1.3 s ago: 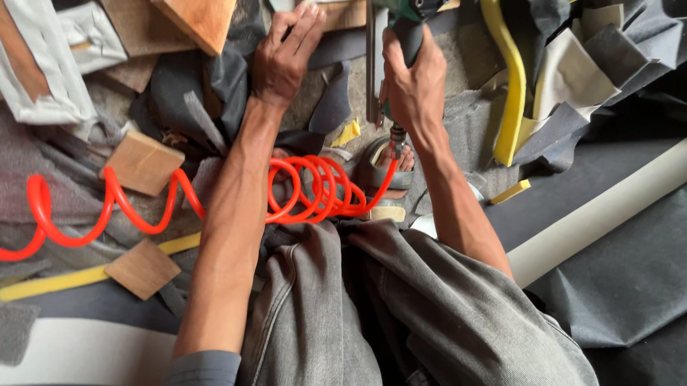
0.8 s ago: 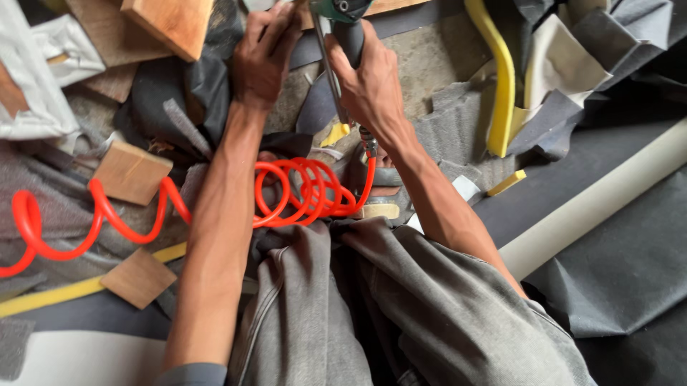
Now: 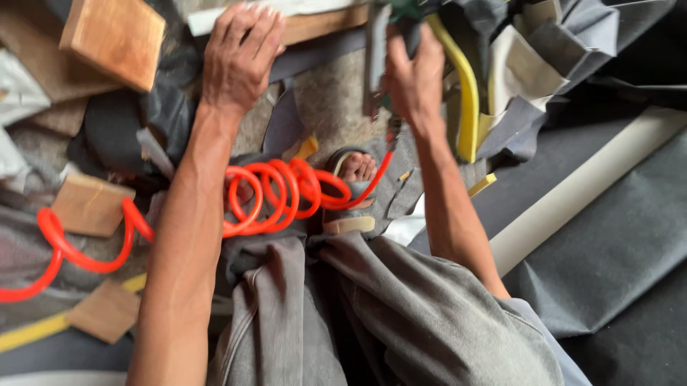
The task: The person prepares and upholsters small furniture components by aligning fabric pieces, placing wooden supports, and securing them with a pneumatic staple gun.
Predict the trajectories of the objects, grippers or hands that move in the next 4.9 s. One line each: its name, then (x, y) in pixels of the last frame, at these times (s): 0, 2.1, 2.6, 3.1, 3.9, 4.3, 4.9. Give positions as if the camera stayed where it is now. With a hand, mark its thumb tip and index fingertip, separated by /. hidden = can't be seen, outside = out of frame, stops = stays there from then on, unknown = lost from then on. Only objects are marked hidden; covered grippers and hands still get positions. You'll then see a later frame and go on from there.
teal pneumatic staple gun: (397, 45) (447, 113) (447, 113) (447, 113) (447, 113) (445, 110) (364, 52)
wooden strip wrapped in light grey fabric: (295, 21) (319, 51) (298, 48) (310, 45) (314, 35) (315, 30) (318, 24)
orange coiled air hose: (220, 212) (163, 207) (163, 207) (163, 207) (163, 207) (177, 223) (169, 223)
right hand: (392, 36)/(391, 43) (324, 35)/(326, 27) (330, 43)/(328, 39) (327, 32)/(320, 27) (449, 132)/(480, 134) (480, 123)/(442, 107) (353, 55)/(356, 53)

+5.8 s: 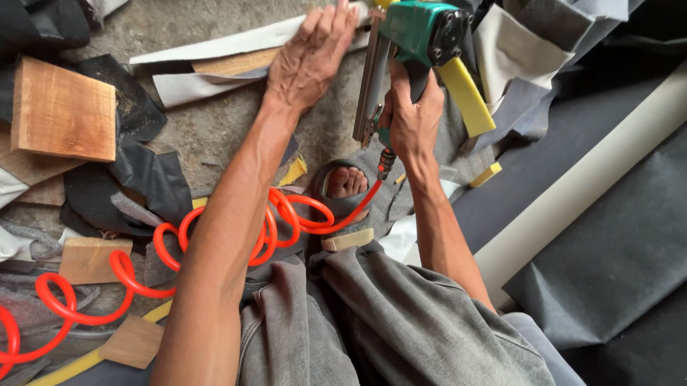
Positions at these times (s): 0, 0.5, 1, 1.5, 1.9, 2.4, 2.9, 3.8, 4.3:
teal pneumatic staple gun: (406, 59) (387, 57) (361, 70) (305, 75) (297, 83) (287, 83) (405, 56) (337, 62) (318, 66)
wooden strip wrapped in light grey fabric: (268, 56) (267, 63) (287, 65) (269, 52) (264, 53) (257, 53) (295, 41) (279, 49) (280, 44)
orange coiled air hose: (177, 244) (183, 252) (201, 261) (170, 272) (173, 269) (174, 267) (225, 249) (184, 245) (180, 259)
left hand: (321, 41)/(350, 8) (334, 53)/(345, 40) (269, 92)/(255, 48) (276, 77)/(256, 42) (264, 80)/(264, 59) (262, 80)/(256, 77) (280, 64)/(280, 31) (253, 69)/(259, 47) (269, 69)/(273, 46)
right hand: (396, 63)/(392, 75) (379, 67)/(381, 76) (350, 71)/(350, 79) (292, 78)/(303, 84) (283, 88)/(296, 90) (277, 92)/(285, 90) (401, 53)/(395, 66) (322, 64)/(328, 72) (300, 68)/(314, 76)

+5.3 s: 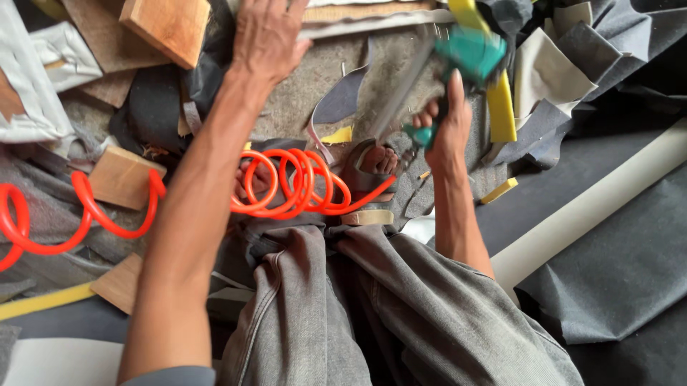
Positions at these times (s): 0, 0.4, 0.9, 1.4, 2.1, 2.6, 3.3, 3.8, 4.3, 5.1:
teal pneumatic staple gun: (445, 77) (455, 124) stops
wooden strip wrapped in light grey fabric: (343, 13) (392, 86) (403, 91) (399, 75) (393, 70) (392, 89) (404, 99) (399, 103) (398, 100) (388, 98)
orange coiled air hose: (166, 198) (197, 148) stops
left hand: (309, 38)/outside (382, 92)/(422, 23) (395, 99)/(412, 74) (385, 73)/(384, 63) (388, 71)/(380, 60) (391, 99)/(381, 74) (386, 93)/(398, 84) (374, 113)/(405, 86) (374, 97)/(400, 67) (370, 101)/(374, 73)
right hand: (455, 79)/(435, 82) (450, 137)/(450, 122) (423, 108)/(394, 92) (451, 110)/(466, 57) (432, 84)/(406, 62) (421, 99)/(391, 67) (412, 93)/(419, 78) (410, 94)/(413, 91) (390, 120)/(396, 112) (386, 117)/(393, 109)

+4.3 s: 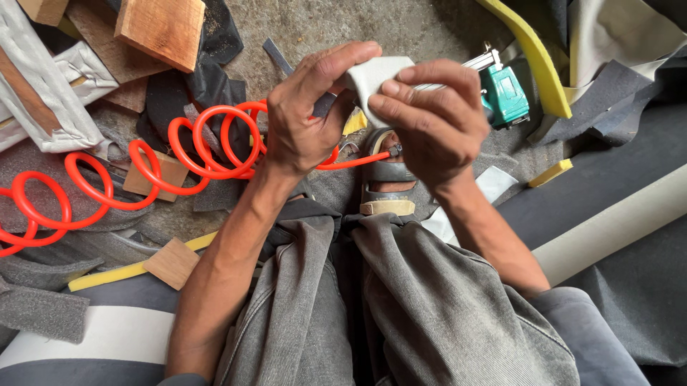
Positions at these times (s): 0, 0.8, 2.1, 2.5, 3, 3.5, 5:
wooden strip wrapped in light grey fabric: (376, 86) (377, 83) (393, 89) (391, 87) (384, 99) (392, 86) (366, 130)
left hand: (356, 85)/(367, 47) (362, 89)/(356, 56) (375, 110)/(366, 78) (370, 109)/(371, 84) (368, 101)/(368, 67) (378, 110)/(365, 73) (364, 119)/(368, 112)
right hand: (369, 110)/(371, 101) (376, 105)/(379, 95) (418, 80)/(420, 67) (406, 88)/(403, 53) (377, 123)/(380, 107) (422, 94)/(450, 58) (382, 148)/(400, 127)

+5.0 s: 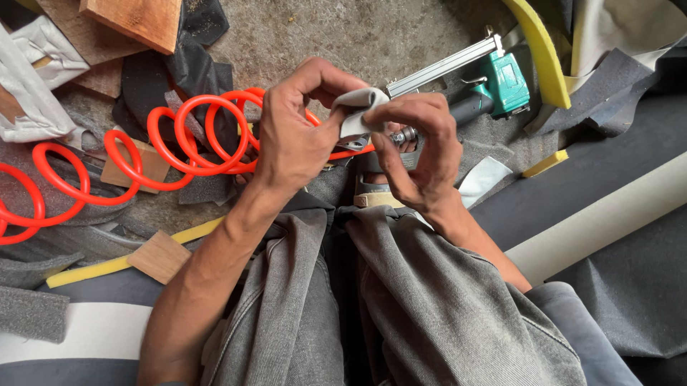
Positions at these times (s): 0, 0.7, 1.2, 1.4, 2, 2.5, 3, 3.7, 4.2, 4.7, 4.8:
teal pneumatic staple gun: (464, 88) (464, 88) (464, 88) (464, 88) (464, 88) (464, 88) (464, 88) (352, 28) (323, 36) stops
wooden strip wrapped in light grey fabric: (360, 113) (358, 107) (380, 111) (383, 94) (328, 62) (325, 45) (315, 54) (315, 57) (317, 60) (321, 61) (321, 54)
orange coiled air hose: (174, 144) (174, 144) (174, 144) (174, 144) (174, 144) (174, 144) (174, 144) (140, 211) (145, 203) (150, 198) (147, 197)
left hand: (358, 101)/(362, 92) (355, 104)/(363, 76) (371, 115)/(372, 77) (368, 96)/(369, 61) (314, 47)/outside (309, 48)/outside (322, 57)/(311, 4) (329, 60)/(307, 6) (325, 57)/(307, 10) (319, 68)/(311, 27) (318, 66)/(309, 23)
right hand: (377, 133)/(398, 110) (373, 106)/(373, 88) (384, 133)/(380, 123) (382, 113)/(378, 107) (324, 33)/(314, 11) (328, 65)/(315, 28) (485, 105)/(479, 101) (365, 19)/(359, 36) (326, 30)/(340, 46) (319, 33)/(332, 47) (315, 31)/(328, 45)

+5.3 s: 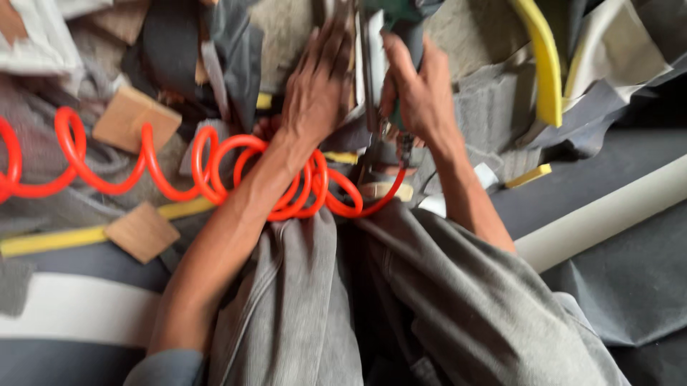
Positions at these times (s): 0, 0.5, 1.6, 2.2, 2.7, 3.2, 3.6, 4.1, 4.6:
teal pneumatic staple gun: (393, 48) (387, 39) (457, 46) (482, 88) stops
wooden strip wrapped in light grey fabric: (350, 62) (347, 50) (342, 52) outside (438, 45) (432, 41) (445, 35) (439, 47) (447, 54)
orange coiled air hose: (206, 167) (202, 165) (199, 159) (235, 109) stops
left hand: (346, 78)/(348, 35) (338, 74)/(345, 52) (339, 74)/(368, 45) outside (406, 64)/(415, 27) (408, 73)/(423, 28) (405, 39)/(424, 18) (437, 56)/(427, 45) (434, 55)/(440, 58)
right hand: (389, 42)/(388, 58) (381, 41)/(379, 54) (459, 39)/(445, 52) (473, 106)/(462, 93) (467, 34)/outside (508, 49)/(476, 23) (509, 69)/(456, 15) (485, 57)/(457, 14) (459, 67)/(458, 11)

